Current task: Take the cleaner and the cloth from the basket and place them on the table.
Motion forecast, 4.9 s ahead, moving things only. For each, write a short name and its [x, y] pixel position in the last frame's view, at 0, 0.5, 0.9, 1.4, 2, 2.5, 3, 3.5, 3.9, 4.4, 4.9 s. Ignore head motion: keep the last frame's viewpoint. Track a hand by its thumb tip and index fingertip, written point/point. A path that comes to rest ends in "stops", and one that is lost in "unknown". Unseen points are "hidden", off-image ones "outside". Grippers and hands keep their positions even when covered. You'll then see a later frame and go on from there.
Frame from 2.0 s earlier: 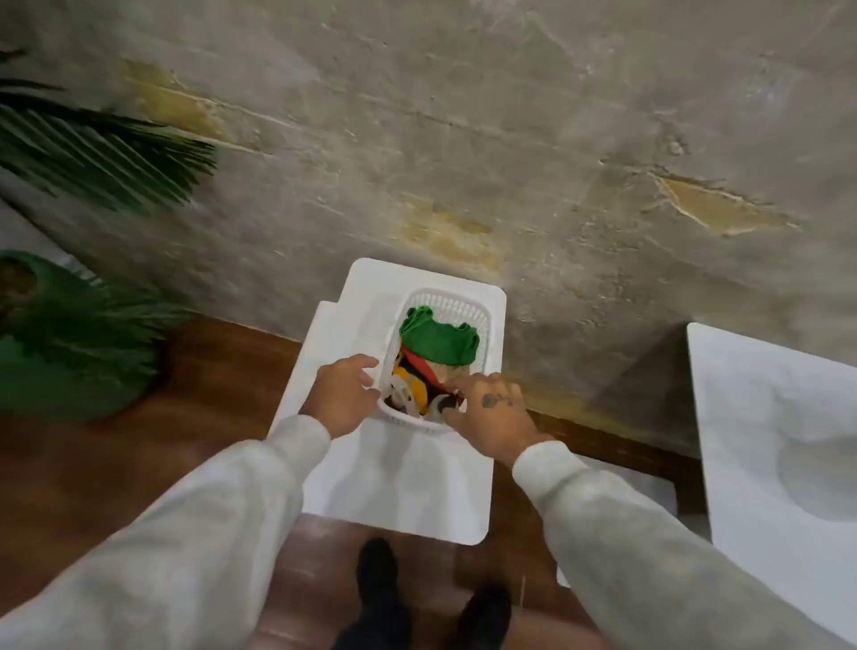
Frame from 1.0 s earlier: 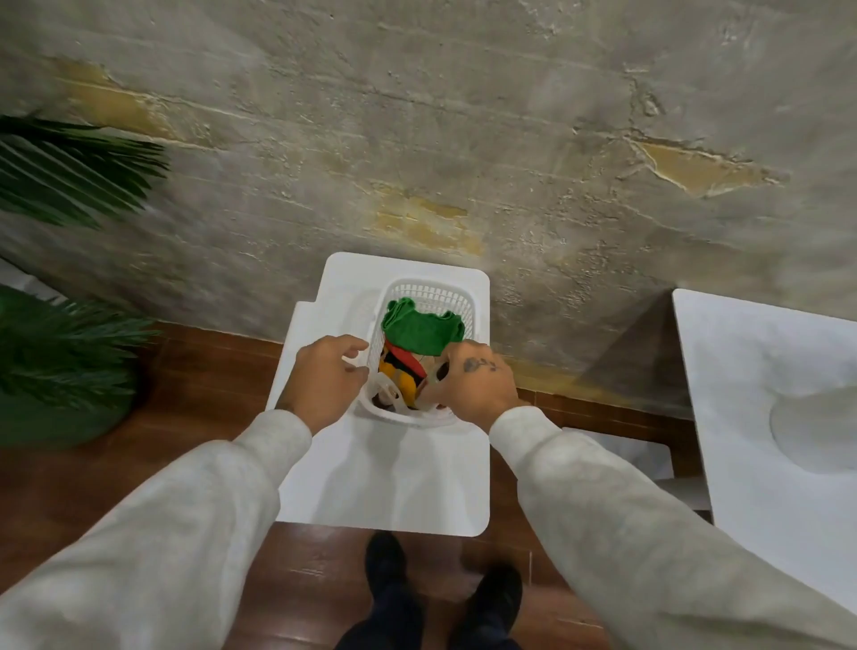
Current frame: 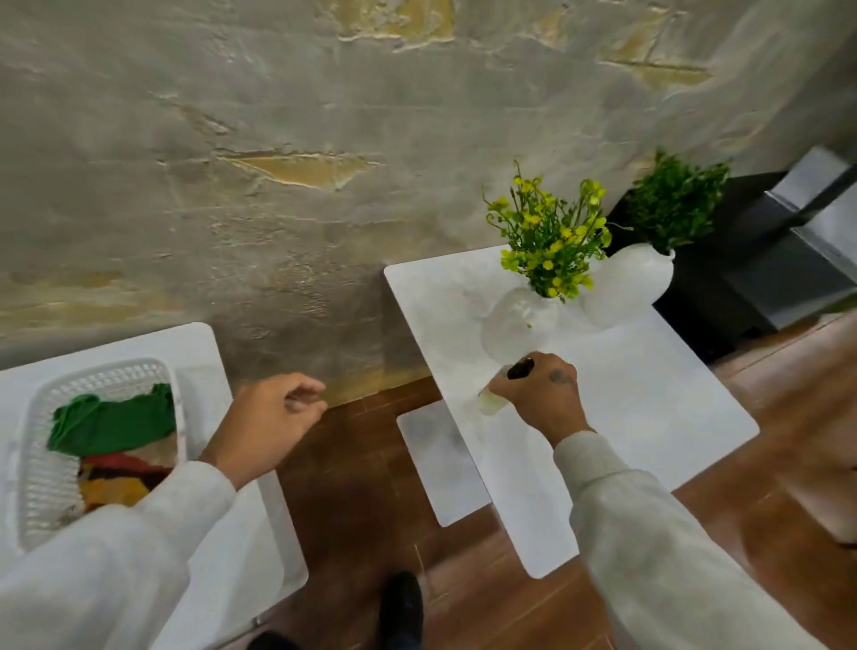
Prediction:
green cloth: [114, 423] [114, 423] [114, 423] [114, 423] [114, 423] [105, 423] [84, 411] [136, 376] [288, 413] [574, 517] [661, 485]
left hand: [322, 403]/[325, 389] [313, 406]/[314, 390] [283, 406]/[282, 389] [183, 417]/[181, 398] [14, 477]/[1, 448] [14, 478]/[8, 454] [20, 479]/[11, 452] [69, 402]/[64, 386] [267, 412]/[279, 389] [571, 514]/[566, 495] [663, 491]/[653, 460]
right hand: [496, 378]/[514, 387] [503, 390]/[523, 398] [497, 383]/[518, 378] [358, 352]/[367, 353] [109, 431]/[121, 420] [105, 451]/[114, 416] [102, 417]/[115, 421] [156, 369]/[142, 361] [315, 403]/[302, 384] [603, 496]/[591, 478] [678, 459]/[667, 442]

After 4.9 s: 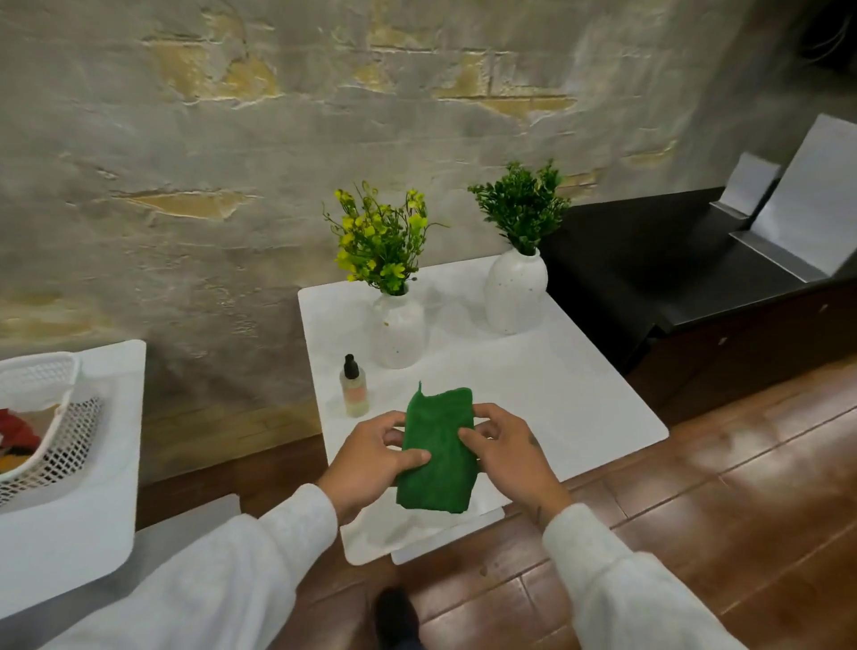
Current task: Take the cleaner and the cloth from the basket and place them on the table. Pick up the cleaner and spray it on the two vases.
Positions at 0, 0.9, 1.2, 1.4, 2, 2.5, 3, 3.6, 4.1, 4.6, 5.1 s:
small clear spray bottle with black nozzle: [354, 390] [354, 390] [354, 390] [354, 390] [355, 383] [368, 374] [449, 336] [479, 307] [485, 319] [490, 302] [488, 310]
green cloth: [438, 452] [468, 413] stops
left hand: [427, 453]/[427, 425] [448, 407]/[426, 396] [400, 414]/[382, 410] [362, 400]/[342, 390] [366, 384]/[353, 365] [380, 383]/[364, 368] [456, 356]/[440, 348] [493, 319]/[485, 312] [412, 320]/[395, 291] [403, 306]/[403, 292] [384, 318]/[403, 300]
right hand: [461, 427]/[457, 413] [490, 404]/[477, 386] [455, 370]/[443, 360] [403, 372]/[391, 360] [350, 380]/[346, 363] [362, 373]/[361, 353] [447, 331]/[455, 281] [471, 299]/[482, 249] [480, 315]/[472, 265] [484, 298]/[476, 250] [485, 305]/[472, 258]

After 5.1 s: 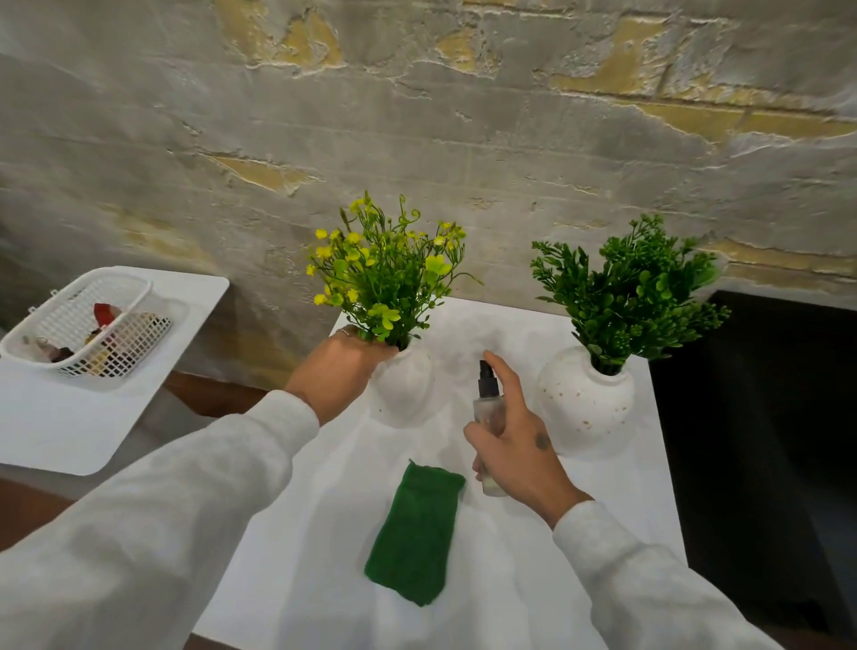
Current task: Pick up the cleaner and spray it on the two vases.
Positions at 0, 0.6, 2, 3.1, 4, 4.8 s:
small clear spray bottle with black nozzle: [490, 426] [499, 428] [521, 444] [496, 428] [501, 438] [493, 439]
left hand: [355, 374]/[389, 360] [384, 355]/[390, 354] [392, 362]/[398, 366] [379, 353]/[383, 352] [381, 353]/[377, 354] [362, 368]/[381, 360]
right hand: [474, 423]/[483, 350] [480, 421]/[489, 360] [501, 448]/[513, 366] [479, 425]/[485, 356] [483, 439]/[488, 365] [475, 440]/[480, 364]

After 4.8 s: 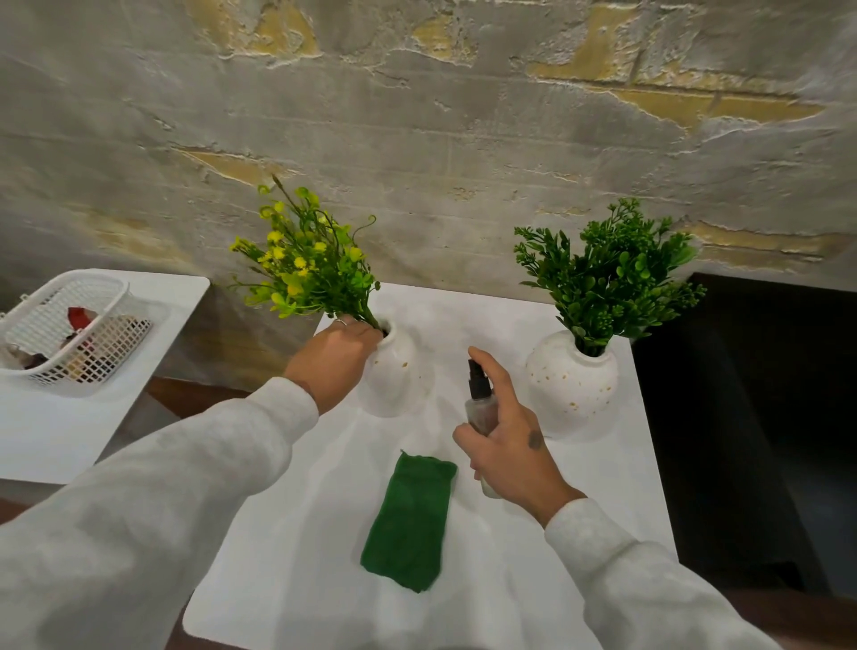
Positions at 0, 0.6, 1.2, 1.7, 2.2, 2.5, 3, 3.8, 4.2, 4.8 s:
small clear spray bottle with black nozzle: [483, 423] [479, 422] [483, 431] [483, 432] [495, 432] [482, 433] [464, 438] [523, 467] [600, 519] [735, 480]
left hand: [350, 361]/[369, 352] [363, 358]/[381, 342] [371, 348]/[381, 340] [373, 347]/[378, 346] [379, 349]/[367, 357] [360, 360]/[371, 349] [362, 346]/[366, 351] [420, 368]/[424, 359] [480, 372]/[484, 358] [579, 358]/[554, 329]
right hand: [465, 425]/[468, 350] [463, 424]/[463, 348] [466, 430]/[463, 368] [464, 430]/[468, 361] [475, 429]/[480, 358] [463, 433]/[465, 361] [449, 443]/[443, 381] [499, 463]/[519, 381] [561, 495]/[621, 418] [684, 464]/[748, 378]

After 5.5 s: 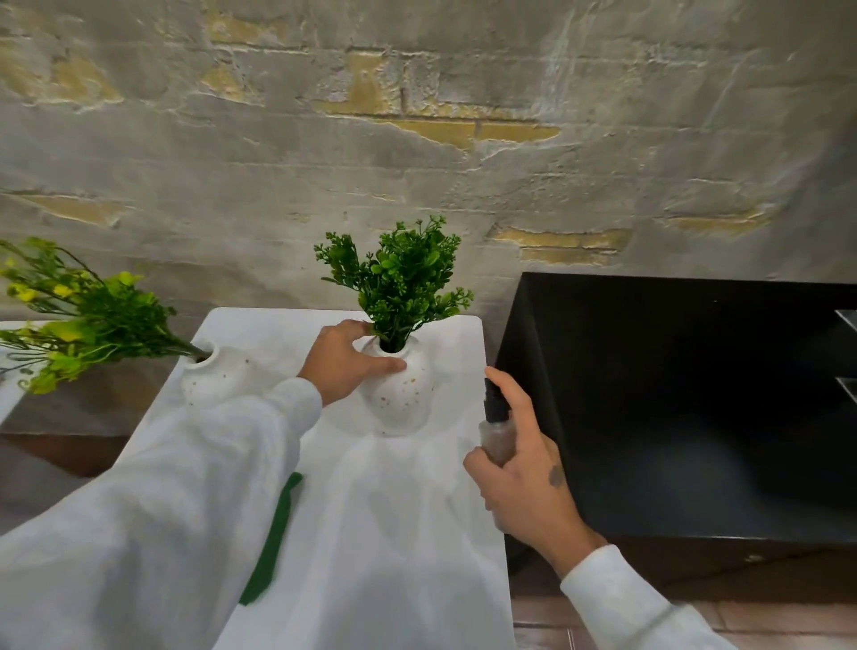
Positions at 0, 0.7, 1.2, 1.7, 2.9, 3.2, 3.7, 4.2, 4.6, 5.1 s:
small clear spray bottle with black nozzle: [498, 448] [504, 455] [501, 458] [504, 471] [515, 466] [521, 464] [523, 466] [533, 469] [538, 470] [533, 476]
white speckled vase with green foliage: [398, 386] [400, 387] [396, 387] [396, 391] [405, 389] [407, 391] [413, 392] [418, 391] stops
left hand: [405, 363]/[379, 329] [408, 358]/[385, 325] [414, 355]/[378, 334] [411, 357]/[380, 334] [421, 352]/[384, 338] [419, 361]/[396, 334] [433, 361]/[398, 341] [429, 361]/[414, 339] stops
right hand: [468, 449]/[484, 372] [474, 456]/[490, 379] [469, 459]/[485, 379] [470, 471]/[488, 391] [479, 460]/[510, 387] [484, 457]/[516, 381] [487, 462]/[516, 386] [497, 464]/[528, 390] [501, 463]/[538, 390] [496, 470]/[530, 395]

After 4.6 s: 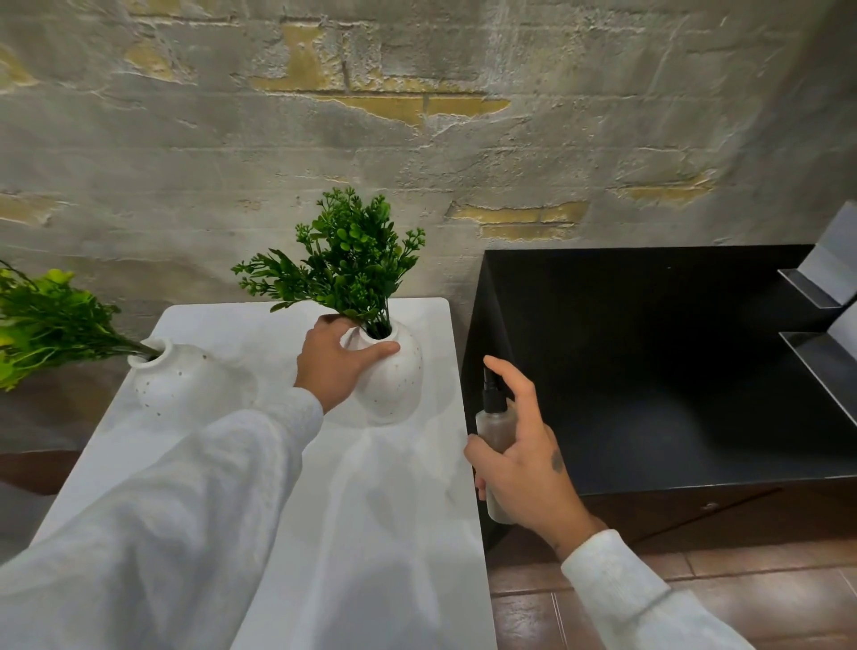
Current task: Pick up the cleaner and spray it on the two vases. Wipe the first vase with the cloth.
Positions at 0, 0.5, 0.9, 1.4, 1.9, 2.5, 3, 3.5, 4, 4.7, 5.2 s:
small clear spray bottle with black nozzle: [497, 438] [492, 444] [493, 440] [480, 440] [477, 441] [453, 451] [462, 446] [348, 462] [158, 523] [61, 580] [61, 586]
left hand: [398, 341]/[373, 321] [394, 342]/[379, 320] [397, 333]/[365, 330] [392, 337]/[377, 320] [394, 337]/[364, 327] [376, 339]/[353, 315] [356, 359]/[341, 332] [290, 484]/[291, 461] [140, 560]/[153, 530] [35, 608]/[60, 574] [30, 546]/[51, 525]
right hand: [461, 435]/[493, 360] [458, 443]/[485, 366] [460, 437]/[486, 364] [449, 440]/[470, 365] [445, 441]/[463, 365] [422, 453]/[430, 376] [430, 452]/[456, 384] [328, 469]/[332, 420] [151, 545]/[144, 466] [49, 607]/[56, 572] [139, 542]/[132, 493]

